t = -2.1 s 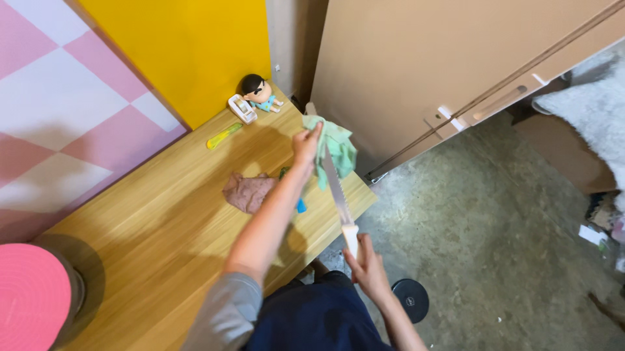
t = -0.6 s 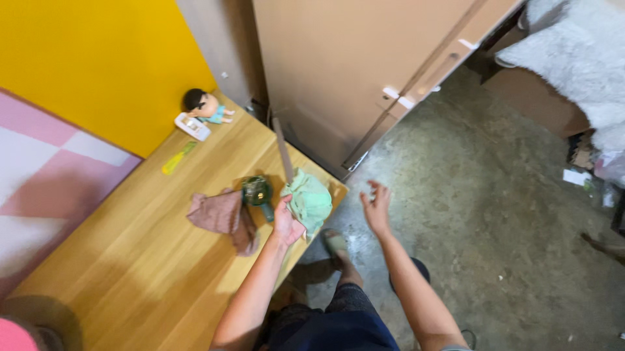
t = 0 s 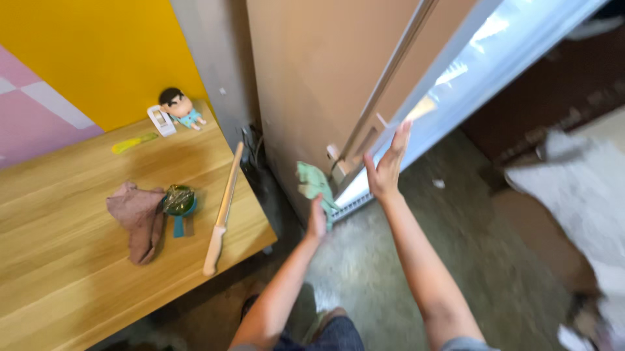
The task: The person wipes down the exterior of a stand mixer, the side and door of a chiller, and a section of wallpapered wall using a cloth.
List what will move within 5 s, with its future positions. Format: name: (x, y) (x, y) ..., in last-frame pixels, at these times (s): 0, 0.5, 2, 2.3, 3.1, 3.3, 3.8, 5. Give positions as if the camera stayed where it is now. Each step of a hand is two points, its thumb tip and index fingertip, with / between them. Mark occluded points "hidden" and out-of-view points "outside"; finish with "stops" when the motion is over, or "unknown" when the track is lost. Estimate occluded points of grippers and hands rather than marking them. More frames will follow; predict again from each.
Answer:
green cloth: (315, 187) (314, 173) (312, 204) (314, 203) (315, 206) (313, 211) (313, 215) (315, 207)
left hand: (317, 192)/(326, 185) (325, 184)/(322, 173) (323, 208)/(318, 192) (326, 208)/(321, 191) (320, 213)/(321, 203) (321, 216)/(328, 213) (320, 227)/(321, 223) (317, 208)/(316, 204)
right hand: (366, 150)/(402, 125) (348, 170)/(372, 159) (325, 213)/(341, 197) stops

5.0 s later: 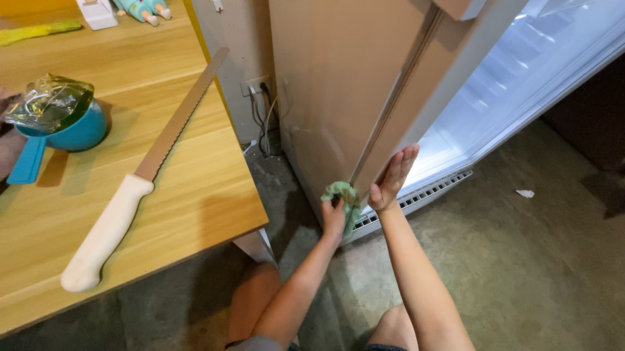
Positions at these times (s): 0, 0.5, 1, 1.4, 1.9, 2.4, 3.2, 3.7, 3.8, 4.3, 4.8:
green cloth: (343, 198) (349, 121) (323, 150) (321, 131) (319, 125) (323, 121) (335, 74) (321, 168) (318, 162) stops
left hand: (347, 199)/(346, 194) (365, 145)/(349, 122) (330, 155)/(329, 147) (330, 138)/(328, 129) (328, 134)/(330, 131) (331, 133)/(329, 125) (361, 107)/(351, 90) (330, 174)/(333, 170) (330, 174)/(329, 165) (331, 174)/(330, 165) (331, 174)/(325, 161)

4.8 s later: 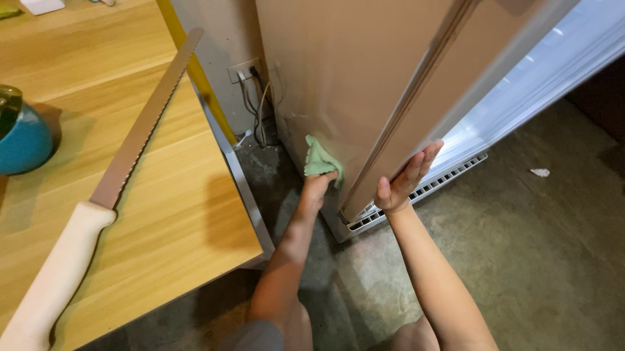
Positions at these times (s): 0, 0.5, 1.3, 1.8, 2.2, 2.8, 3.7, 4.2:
green cloth: (320, 161) (326, 167) (298, 119) (308, 140) (320, 136) (303, 95) (299, 107) (317, 120)
left hand: (336, 172)/(329, 157) (344, 185)/(337, 172) (319, 126)/(323, 128) (319, 134)/(326, 133) (329, 142)/(323, 135) (319, 106)/(311, 93) (315, 106)/(323, 106) (328, 123)/(329, 121)
right hand: (382, 178)/(420, 153) (388, 178)/(427, 152) (394, 184)/(433, 159) (397, 184)/(437, 159) (398, 182)/(438, 158) (396, 187)/(435, 161) (396, 183)/(434, 156) (395, 177)/(432, 150)

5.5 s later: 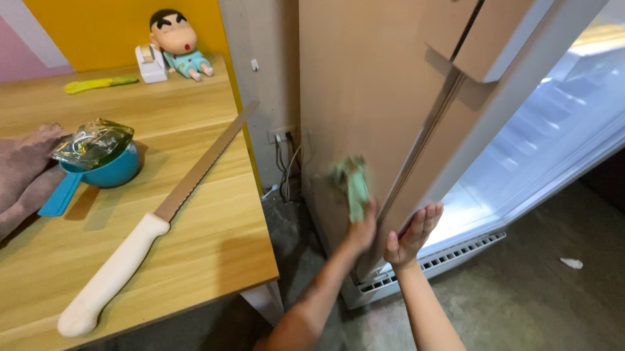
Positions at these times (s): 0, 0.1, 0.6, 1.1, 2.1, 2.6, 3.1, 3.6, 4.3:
green cloth: (352, 185) (355, 191) (311, 107) (305, 109) (318, 97) (311, 107) (303, 95) (307, 178) (300, 159)
left hand: (366, 190)/(356, 176) (372, 202)/(359, 180) (322, 96)/(325, 102) (314, 111)/(315, 101) (323, 99)/(327, 92) (318, 99)/(316, 89) (312, 85)/(309, 80) (306, 156)/(317, 154) (304, 138)/(307, 136)

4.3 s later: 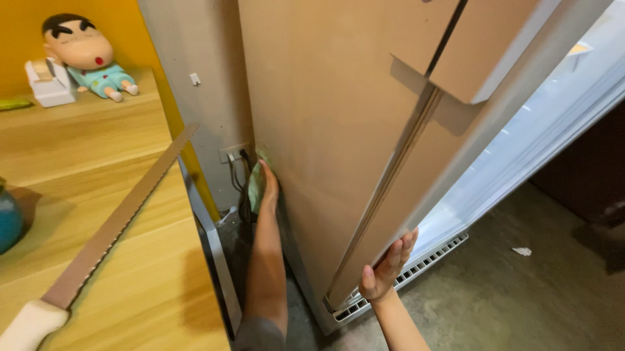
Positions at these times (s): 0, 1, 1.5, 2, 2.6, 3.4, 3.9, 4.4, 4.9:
green cloth: (257, 183) (289, 218) (289, 224) (312, 243) (314, 259) (323, 296) (337, 311) (392, 321) (360, 307)
left hand: (260, 160)/(262, 157) (293, 217)/(290, 195) (304, 226)/(297, 203) (324, 249)/(314, 220) (329, 255)/(318, 230) (307, 266)/(310, 253) (328, 313)/(331, 299) (355, 319)/(360, 320) (336, 310)/(340, 316)
right hand: (368, 265)/(399, 240) (363, 264)/(394, 239) (363, 265)/(394, 239) (365, 266)/(397, 240) (376, 265)/(403, 235) (399, 299)/(397, 278) (372, 331)/(366, 313) (382, 323)/(385, 307) (366, 327)/(364, 301)

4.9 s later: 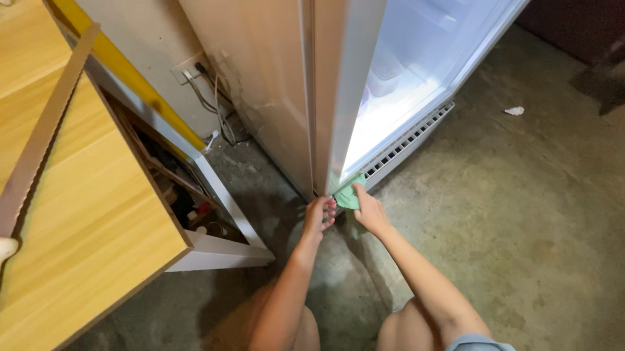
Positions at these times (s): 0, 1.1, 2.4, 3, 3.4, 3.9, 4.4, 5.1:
green cloth: (349, 193) (345, 190) (350, 201) (334, 197) (336, 203) (390, 194) (368, 195) (390, 171)
left hand: (327, 199)/(332, 204) (325, 197)/(329, 201) (315, 194)/(318, 196) (307, 191)/(309, 192) (303, 193)/(305, 195) (354, 218)/(353, 212) (359, 207)/(365, 190) (389, 243)/(401, 225)
right hand: (357, 208)/(352, 187) (345, 201)/(346, 193) (356, 196)/(348, 187) (335, 221)/(330, 203) (340, 228)/(335, 214) (404, 181)/(401, 171) (349, 199)/(366, 185) (396, 166)/(389, 164)

